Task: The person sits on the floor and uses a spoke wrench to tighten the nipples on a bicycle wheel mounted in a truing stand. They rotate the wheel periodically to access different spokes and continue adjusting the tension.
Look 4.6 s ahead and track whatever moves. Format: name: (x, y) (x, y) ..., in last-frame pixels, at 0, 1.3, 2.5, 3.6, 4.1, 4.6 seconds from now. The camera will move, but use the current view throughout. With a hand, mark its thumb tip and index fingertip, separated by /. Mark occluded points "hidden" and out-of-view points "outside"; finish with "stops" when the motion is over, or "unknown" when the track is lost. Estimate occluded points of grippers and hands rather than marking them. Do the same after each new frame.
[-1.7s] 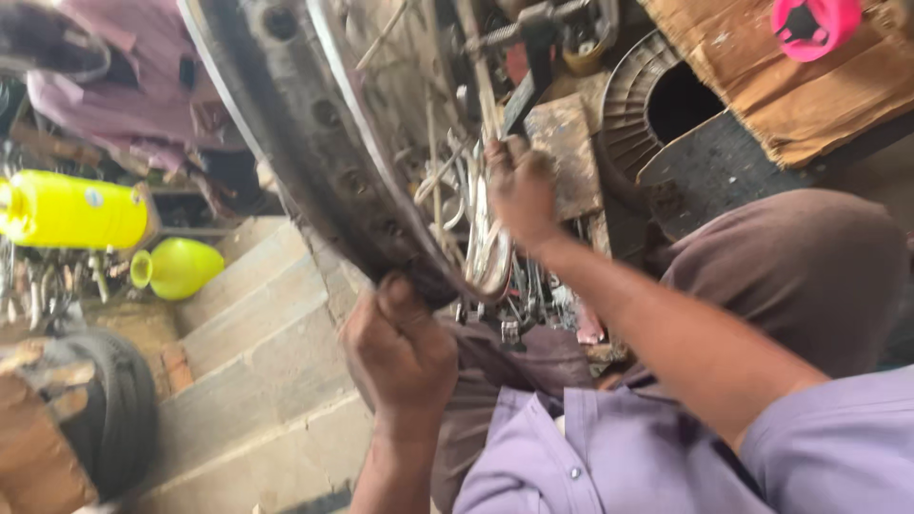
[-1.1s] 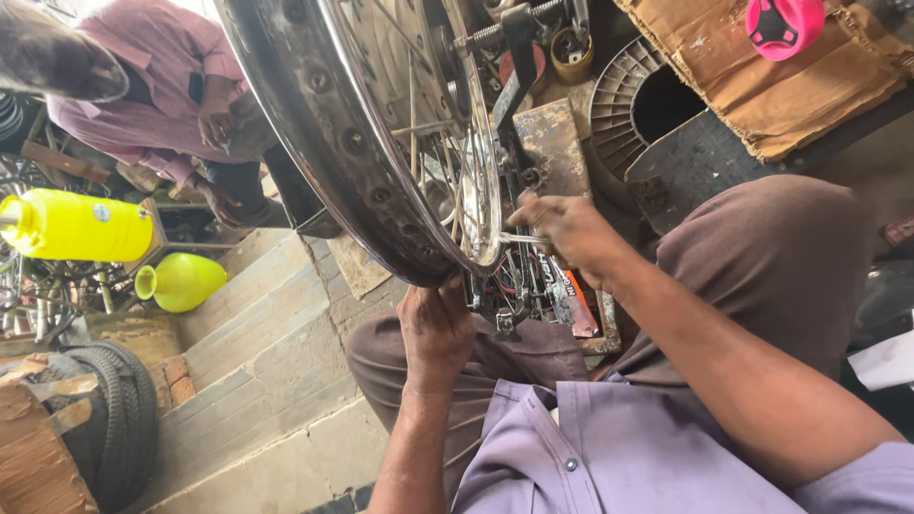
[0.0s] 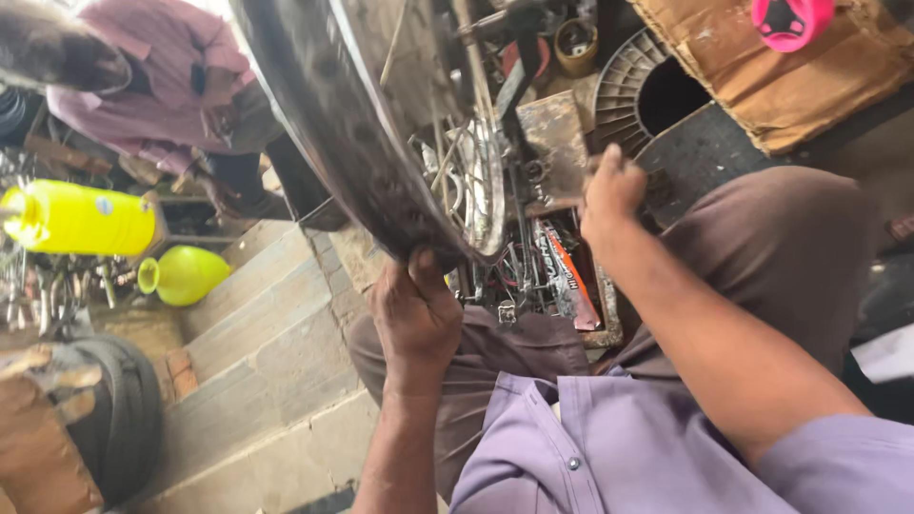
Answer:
chrome spoked wheel: (383, 117) (388, 103) (360, 142) (381, 122) (385, 130) (374, 128)
small metal spoke wrench: hidden (526, 211) hidden (507, 213) (500, 217) (491, 231)
left hand: (423, 253)/(432, 248) (435, 260)/(446, 251) (443, 278)/(451, 265) (434, 283)/(453, 273) (452, 277)/(464, 273) (446, 282)/(458, 271)
right hand: (600, 142)/(579, 162) (554, 141)/(534, 161) (513, 178)/(512, 178) (516, 216)/(504, 216) (509, 216)/(501, 218) (508, 232)/(503, 230)

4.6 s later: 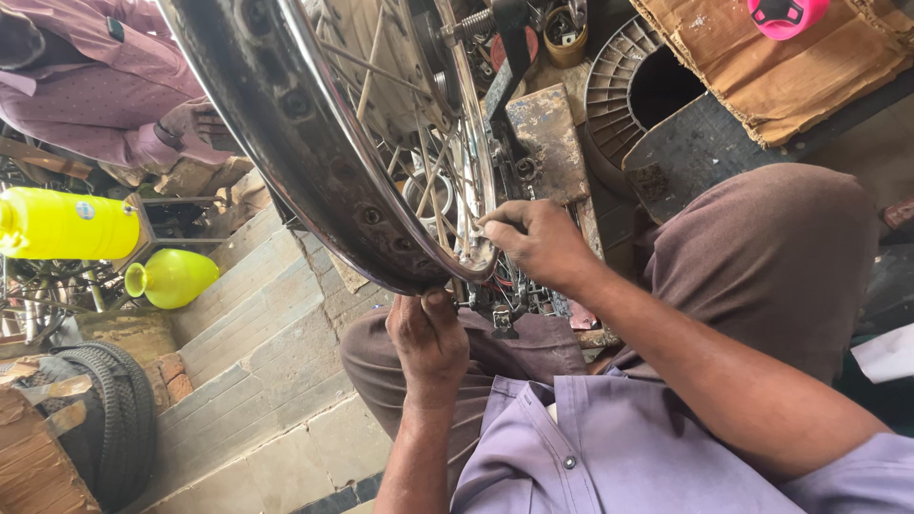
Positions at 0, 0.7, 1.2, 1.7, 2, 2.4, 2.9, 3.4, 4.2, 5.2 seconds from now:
chrome spoked wheel: (350, 126) (320, 136) (360, 119) (345, 117) (332, 127) (349, 116) (350, 113) (347, 126) (341, 140) (432, 125)
small metal spoke wrench: (478, 228) (491, 228) (530, 217) (478, 221) (487, 234) (480, 216) (500, 216) (487, 217) (485, 240) (517, 180)
left hand: (432, 285)/(444, 271) (410, 282)/(432, 275) (411, 258)/(430, 249) (439, 272)/(453, 270) (424, 267)/(439, 267) (415, 260)/(434, 255) (437, 267)/(448, 261) (440, 271)/(453, 271) (410, 277)/(427, 271) (437, 298)/(424, 280)
right hand: (496, 229)/(491, 226) (492, 143)/(487, 155) (549, 154)/(536, 156) (490, 218)/(481, 218) (491, 180)/(496, 202) (479, 123)/(478, 141) (510, 221)/(501, 219) (497, 224)/(497, 214) (459, 170)/(476, 201) (522, 185)/(524, 184)

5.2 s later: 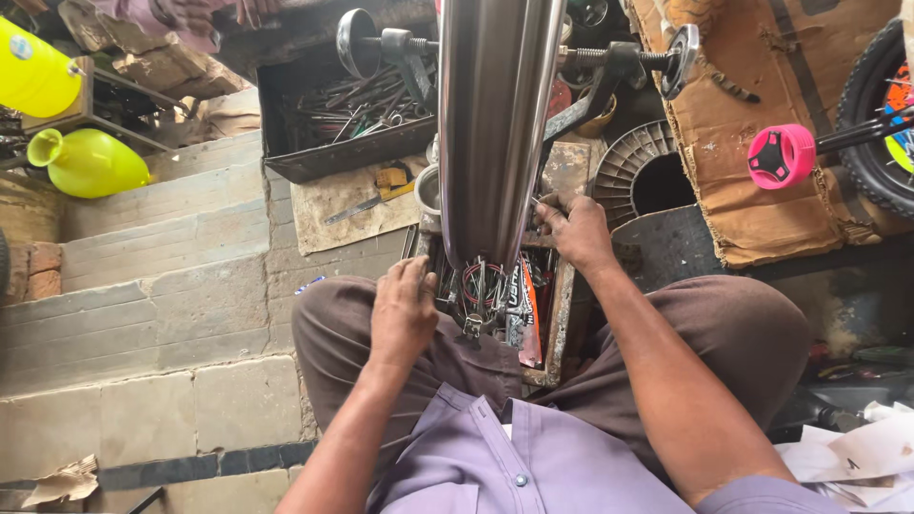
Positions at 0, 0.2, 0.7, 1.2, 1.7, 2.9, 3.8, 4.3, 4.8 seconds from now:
chrome spoked wheel: (493, 121) (489, 124) (476, 132) (471, 131) (468, 132) (478, 119) (426, 104) (445, 112) (445, 108)
small metal spoke wrench: (536, 203) (534, 202) (528, 198) (529, 197) (528, 198) (530, 197) (503, 212) (505, 214) (521, 219)
left hand: (432, 276)/(424, 255) (432, 281)/(426, 265) (466, 273)/(459, 258) (474, 267)/(471, 256) (473, 268)/(470, 259) (413, 182)/(416, 185) (479, 183)/(489, 188) (488, 206)/(491, 209) (486, 225)/(481, 199)
right hand: (539, 208)/(539, 209) (537, 207)/(537, 209) (533, 203)/(538, 207) (535, 203)/(539, 209) (535, 203)/(539, 209) (535, 200)/(539, 204) (518, 217)/(515, 214) (517, 231)/(513, 214) (514, 236)/(503, 224)

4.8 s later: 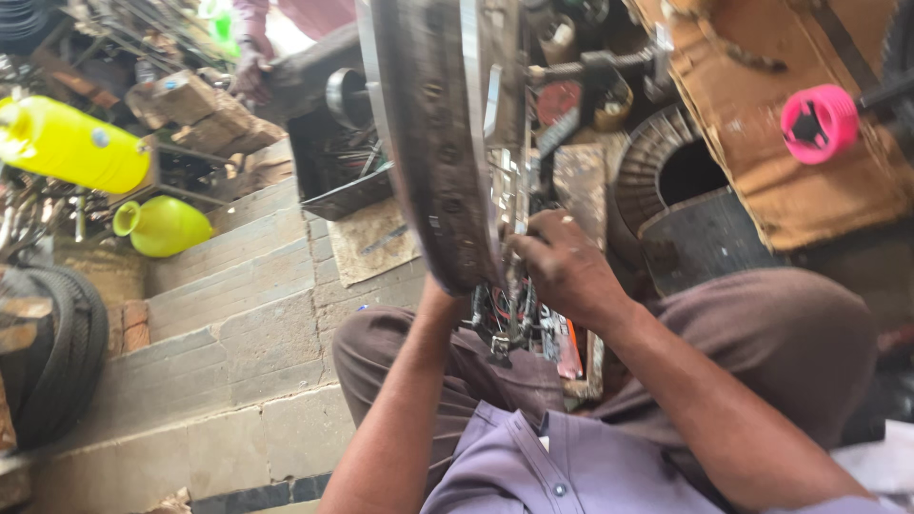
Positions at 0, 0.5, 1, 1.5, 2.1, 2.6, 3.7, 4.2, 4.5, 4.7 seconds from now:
chrome spoked wheel: (450, 136) (513, 117) (458, 112) (440, 128) (444, 132) (426, 128) (442, 118) (442, 129) stops
small metal spoke wrench: (537, 236) (553, 238) (567, 239) (513, 237) (519, 248) (523, 253) (537, 239) (534, 242) (523, 248) (522, 249)
left hand: (501, 245)/(495, 219) (487, 230)/(502, 232) (497, 223)/(498, 199) (488, 210)/(500, 213) (493, 207)/(502, 216) (484, 209)/(494, 213) (494, 203)/(505, 213) stops
right hand: (528, 255)/(515, 245) (543, 174)/(532, 193) (607, 203)/(593, 215) (522, 240)/(510, 234) (540, 222)/(527, 211) (578, 201)/(547, 210) (559, 236)/(551, 231) (554, 245)/(546, 239) (536, 252)/(529, 244) (534, 254)/(530, 244)

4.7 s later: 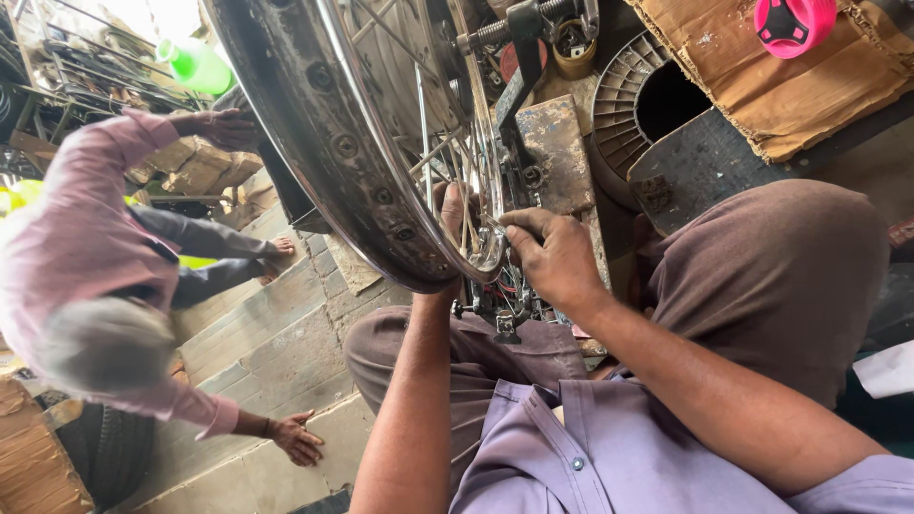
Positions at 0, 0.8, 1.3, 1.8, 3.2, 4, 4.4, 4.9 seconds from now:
chrome spoked wheel: (374, 128) (393, 115) (366, 111) (383, 127) (354, 123) (380, 138) stops
small metal spoke wrench: (496, 227) (512, 242) (521, 251) (493, 205) (485, 189) (519, 189) (494, 224) (490, 240)
left hand: (450, 188)/(468, 194) (460, 194)/(469, 201) (448, 192)/(461, 189) (452, 190)/(466, 195) (433, 200)/(448, 196) (451, 189)/(471, 201) (451, 187)/(469, 198) (449, 189)/(464, 197)
right hand: (508, 229)/(502, 220) (525, 109)/(513, 128) (523, 206)/(519, 223) (506, 214)/(497, 196) (486, 164)/(492, 176) (532, 174)/(526, 176) (508, 218)/(506, 214) (498, 202)/(499, 185)

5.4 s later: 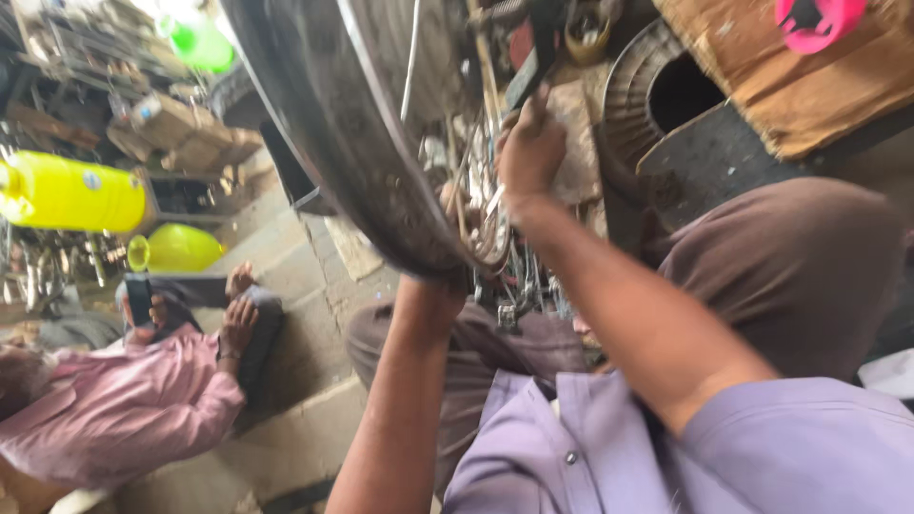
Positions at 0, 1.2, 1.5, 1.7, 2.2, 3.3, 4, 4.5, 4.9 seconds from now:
chrome spoked wheel: (374, 121) (361, 119) (350, 114) (364, 124) (386, 121) (387, 113) (350, 114) (354, 122) (373, 124)
left hand: (449, 200)/(458, 197) (445, 199)/(452, 173) (423, 185)/(470, 177) (422, 189)/(451, 173) (455, 205)/(454, 177) (460, 219)/(480, 198) (425, 202)/(429, 176) (421, 197)/(442, 178) (418, 188)/(449, 182)
right hand: (549, 88)/(516, 129) (518, 194)/(509, 195) (504, 189)/(489, 188) (510, 183)/(496, 181) (507, 181)/(498, 162) (522, 177)/(519, 168) (509, 186)/(503, 185) (504, 185)/(502, 174) (516, 179)/(504, 175)

